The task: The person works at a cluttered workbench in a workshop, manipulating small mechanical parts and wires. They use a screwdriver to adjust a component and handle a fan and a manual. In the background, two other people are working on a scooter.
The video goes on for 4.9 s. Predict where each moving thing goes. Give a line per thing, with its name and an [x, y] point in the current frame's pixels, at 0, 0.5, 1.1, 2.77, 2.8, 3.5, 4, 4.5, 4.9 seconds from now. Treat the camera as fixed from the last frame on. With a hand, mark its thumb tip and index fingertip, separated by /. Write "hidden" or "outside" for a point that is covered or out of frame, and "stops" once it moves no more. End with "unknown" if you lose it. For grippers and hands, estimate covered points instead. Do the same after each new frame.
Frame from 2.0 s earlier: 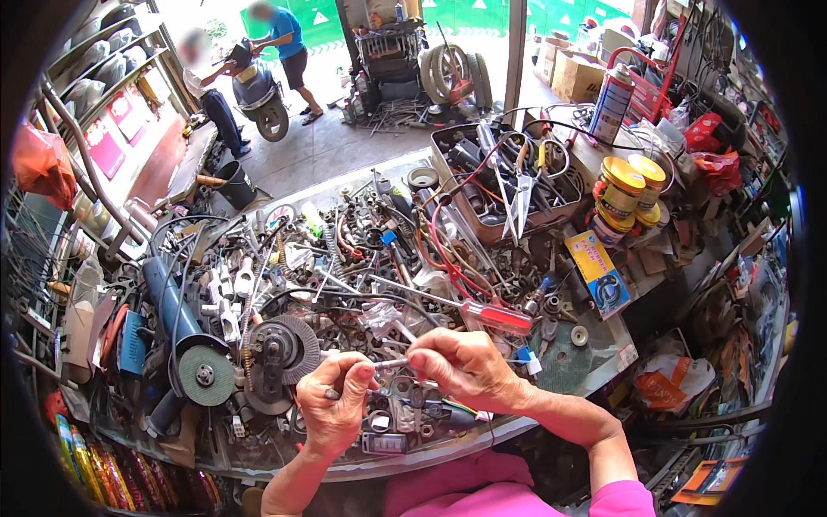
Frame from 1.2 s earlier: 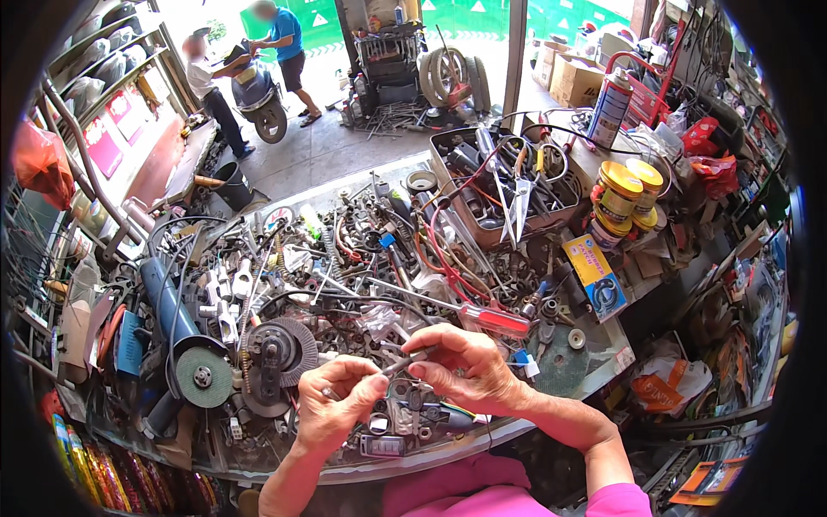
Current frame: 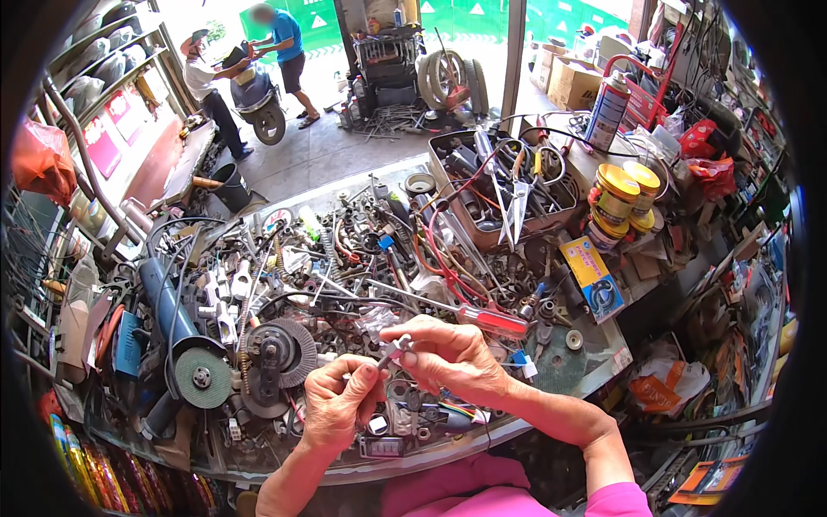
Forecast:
threaded steel stud: [380, 366] [392, 373] [392, 368] [379, 363] [379, 362] [348, 358] [380, 369] [379, 378] [384, 385]
small steel hex nut: [395, 349] [404, 353] [401, 352] [419, 361] [418, 364] [423, 334] [417, 354] [411, 368] [419, 378]
left hand: [368, 367]/[382, 374] [395, 383]/[395, 377] [393, 380]/[394, 373] [376, 372]/[382, 362] [376, 373]/[383, 363] [337, 342]/[345, 350] [375, 377]/[377, 369] [385, 385]/[382, 375] [391, 388]/[389, 384]
right hand: [403, 366]/[386, 338] [401, 369]/[389, 334] [408, 361]/[393, 343] [433, 346]/[395, 358] [432, 352]/[395, 363] [438, 331]/[418, 331] [420, 359]/[406, 343] [412, 378]/[405, 356] [413, 380]/[417, 370]

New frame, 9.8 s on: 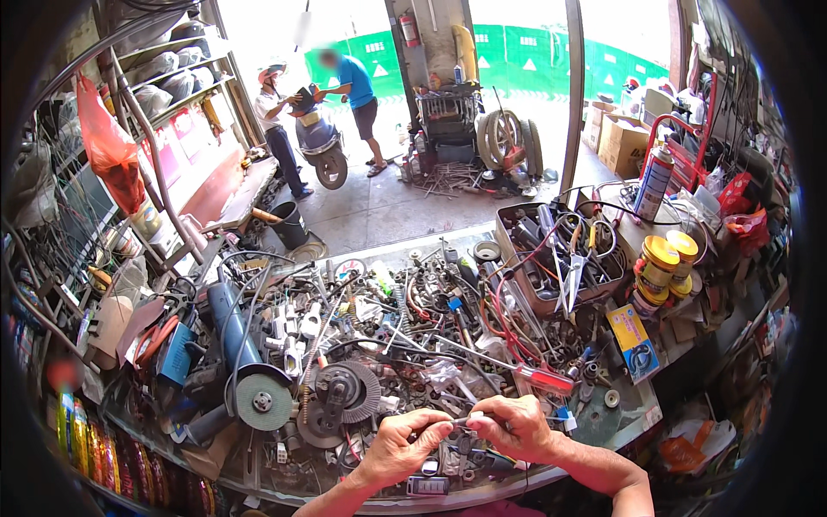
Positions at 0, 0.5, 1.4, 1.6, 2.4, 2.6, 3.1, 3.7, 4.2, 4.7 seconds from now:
threaded steel stud: [446, 425] [453, 426] [375, 426] [377, 425] [406, 395] [409, 397] [416, 411] [486, 314] [523, 278] [498, 272]
left hand: [451, 429]/[452, 423] [458, 431]/[454, 421] [290, 360]/[336, 378] [291, 361]/[341, 377] [314, 365]/[385, 350] [334, 363]/[390, 352] [386, 382]/[390, 369] [362, 371]/[368, 369] [347, 378]/[332, 367] [385, 417]/[354, 357]
right hand: [469, 426]/[474, 416] [472, 419]/[474, 426] [509, 351]/[517, 337] [507, 354]/[517, 340] [430, 423]/[409, 431] [437, 421]/[413, 430] [440, 423]/[417, 439] [496, 337]/[491, 341] [535, 294]/[544, 299] [508, 290]/[523, 289]

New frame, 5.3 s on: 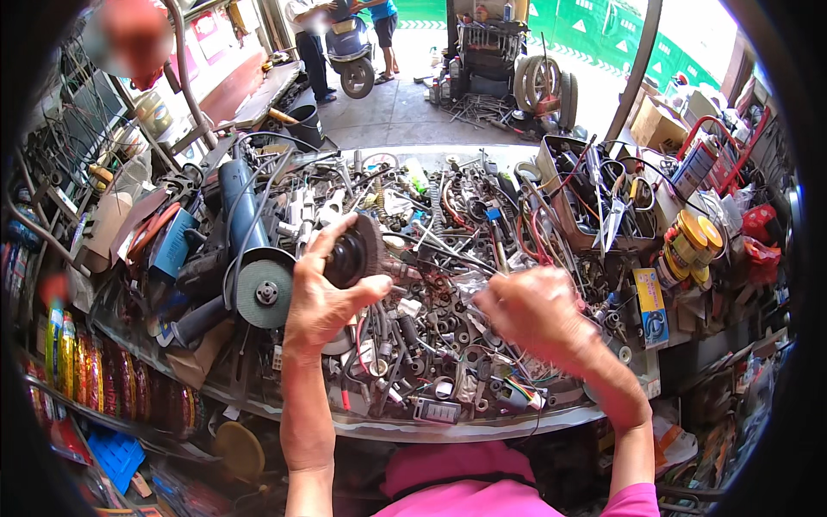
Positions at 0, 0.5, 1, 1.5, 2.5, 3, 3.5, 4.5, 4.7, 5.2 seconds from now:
finned round pulley fan: [353, 252] [318, 235] [306, 228] [318, 238] [323, 234] [322, 247] [305, 252] [305, 257] [300, 260] [309, 254]
small rectangular electrical module: [437, 411] [437, 411] [437, 411] [437, 411] [437, 405] [451, 364] stops
left hand: [386, 284]/[359, 221] [337, 239]/[318, 206] [313, 232]/[302, 207] [313, 229]/[306, 204] [330, 235]/[316, 206] [339, 265]/[313, 223] [333, 264]/[306, 223] stops
right hand: [483, 299]/[508, 306] [462, 301]/[473, 301] [416, 340]/[407, 323] [431, 311]/[433, 289] [455, 413]/[441, 387] [479, 367]/[469, 347] [397, 280]/[388, 268] [393, 302]/[384, 287] [404, 287]/[394, 271] [435, 219]/[443, 197]

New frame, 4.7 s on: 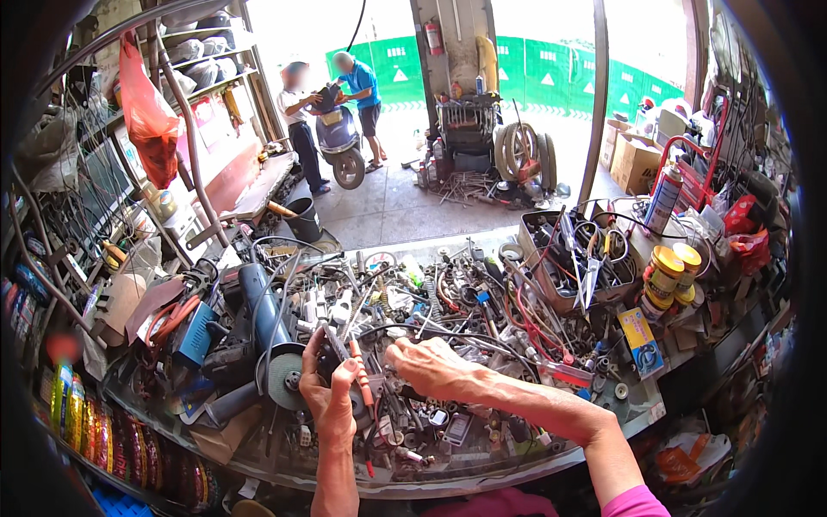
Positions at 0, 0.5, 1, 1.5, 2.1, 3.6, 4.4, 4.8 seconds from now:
finned round pulley fan: [332, 357] [335, 352] [335, 352] [333, 350] [337, 354] [415, 376] [420, 374] [425, 384]
small round metal bushing: hidden [434, 300] [459, 291] [479, 301] hidden hidden hidden hidden
long steel bolt: hidden hidden hidden hidden hidden hidden [471, 361] [429, 327]
left hand: [351, 360]/[324, 328] [348, 359]/[323, 327] [345, 360]/[327, 330] [341, 359]/[325, 332] [349, 361]/[327, 329] [429, 402]/[401, 351] [438, 389]/[426, 372] [424, 396]/[423, 389]
right hand: [410, 370]/[400, 358] [429, 312]/[434, 292] [454, 306]/[459, 283] [475, 316]/[475, 294] [417, 390]/[410, 381] [502, 382]/[508, 376] [492, 318]/[476, 320] [432, 356]/[426, 358]

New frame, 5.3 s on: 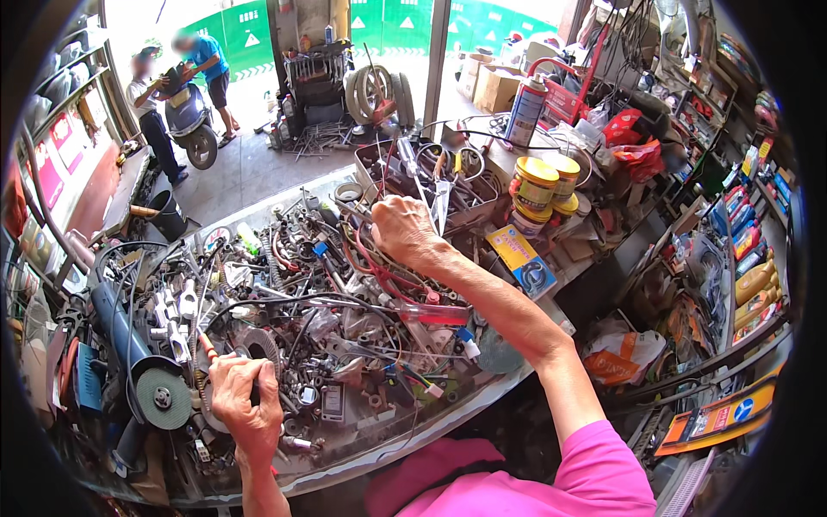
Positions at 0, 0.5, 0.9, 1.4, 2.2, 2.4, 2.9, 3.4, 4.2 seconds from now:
white zip tie: hidden hidden hidden hidden [242, 393] [313, 326] [282, 320] [256, 312] [269, 311]
bunch of white zip ties: hidden hidden hidden hidden [314, 305] [340, 282] [402, 254] [395, 306] [396, 312]
left hand: [266, 368]/[264, 369] [267, 371]/[264, 370] [273, 371]/[269, 372] [277, 372]/[271, 371] [303, 396]/[225, 379] [299, 398]/[195, 412] [292, 358]/[305, 367] [267, 354]/[290, 362] [277, 357]/[301, 366]
right hand: [377, 224]/[385, 223] [426, 266]/[439, 264] [424, 273]/[429, 269] [398, 337]/[408, 335] [346, 362]/[360, 346] [372, 344]/[389, 330] [397, 327]/[408, 311] [408, 370]/[417, 364] [405, 376]/[414, 366]

